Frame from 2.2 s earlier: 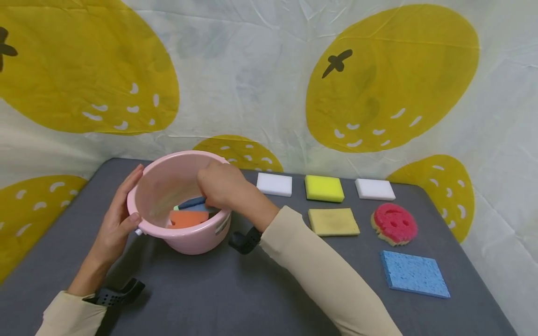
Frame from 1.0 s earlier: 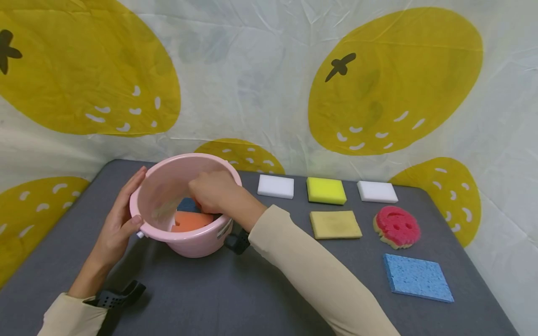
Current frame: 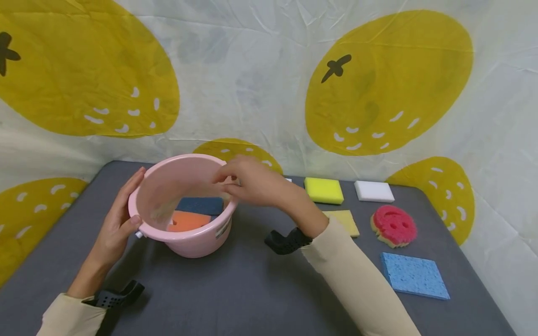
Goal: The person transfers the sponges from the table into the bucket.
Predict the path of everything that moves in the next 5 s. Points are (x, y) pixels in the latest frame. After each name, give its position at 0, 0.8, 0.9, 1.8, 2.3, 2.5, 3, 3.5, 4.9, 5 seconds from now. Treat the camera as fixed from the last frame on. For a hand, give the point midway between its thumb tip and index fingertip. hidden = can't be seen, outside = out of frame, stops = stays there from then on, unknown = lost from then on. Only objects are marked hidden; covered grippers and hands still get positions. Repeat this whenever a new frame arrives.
pale yellow flat sponge: (341, 221) (341, 221) (341, 221) (333, 224) (334, 224) (333, 223) (331, 224) (329, 224) (282, 190) (277, 187)
right hand: (221, 189) (306, 204) (316, 209) (343, 225) (347, 227) (349, 228) (352, 229) (351, 228) (308, 197) (303, 194)

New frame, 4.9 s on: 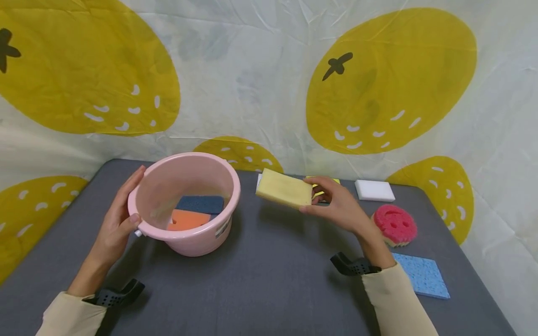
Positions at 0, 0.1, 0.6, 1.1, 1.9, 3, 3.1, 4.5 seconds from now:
pale yellow flat sponge: (284, 189) (279, 186) (268, 172) (230, 170) (192, 184) (193, 196) (192, 199) (199, 204)
right hand: (309, 196) (304, 193) (292, 179) (257, 177) (213, 186) (216, 201) stops

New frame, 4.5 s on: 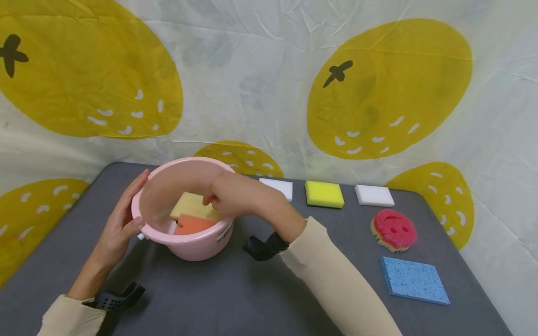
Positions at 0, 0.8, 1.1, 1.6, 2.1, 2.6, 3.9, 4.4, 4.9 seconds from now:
white rectangular sponge: (278, 188) (278, 188) (278, 188) (278, 188) (273, 191) (271, 193) (271, 195) (268, 182) (262, 170)
right hand: (216, 205) (270, 180) (286, 185) (290, 189) (286, 192) (285, 194) (286, 199) (285, 188) (280, 175)

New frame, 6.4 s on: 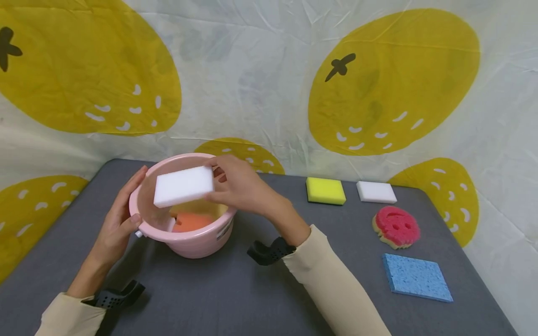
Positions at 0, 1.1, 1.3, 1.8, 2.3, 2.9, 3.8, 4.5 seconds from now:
white rectangular sponge: (184, 186) (167, 202) (160, 200) (160, 207) stops
right hand: (210, 183) (164, 192) (159, 192) (158, 198) (174, 195) (221, 180) (294, 182) (333, 183)

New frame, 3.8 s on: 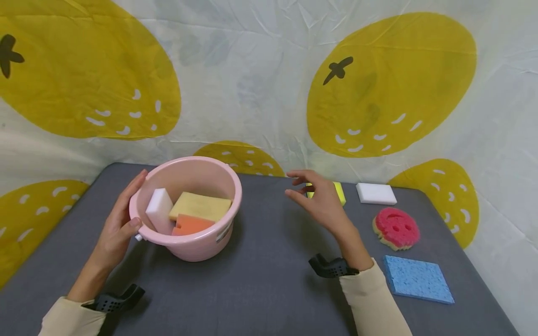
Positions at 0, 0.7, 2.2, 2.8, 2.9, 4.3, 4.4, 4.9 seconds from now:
bright yellow sponge with green scouring pad: (335, 192) (335, 192) (324, 195) (322, 194) (322, 195) (321, 193) (320, 192) (319, 189)
right hand: (293, 185) (332, 185) (339, 195) (340, 199) (340, 199) (338, 197) stops

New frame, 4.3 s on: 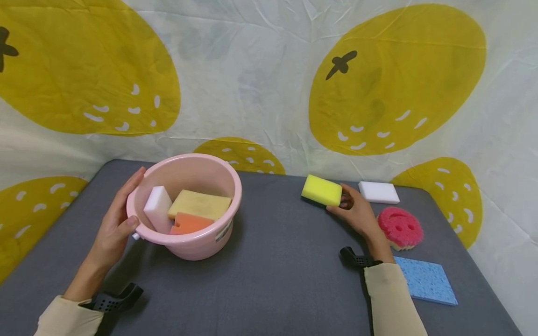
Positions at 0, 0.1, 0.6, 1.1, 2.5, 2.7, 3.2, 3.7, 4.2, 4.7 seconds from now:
bright yellow sponge with green scouring pad: (322, 191) (321, 190) (320, 187) (324, 181) (302, 176) (299, 176) (292, 170) (282, 166) (273, 162) (261, 159)
right hand: (340, 196) (340, 195) (340, 192) (342, 188) (321, 181) (319, 180) (312, 176) (302, 172) (294, 168) (282, 165)

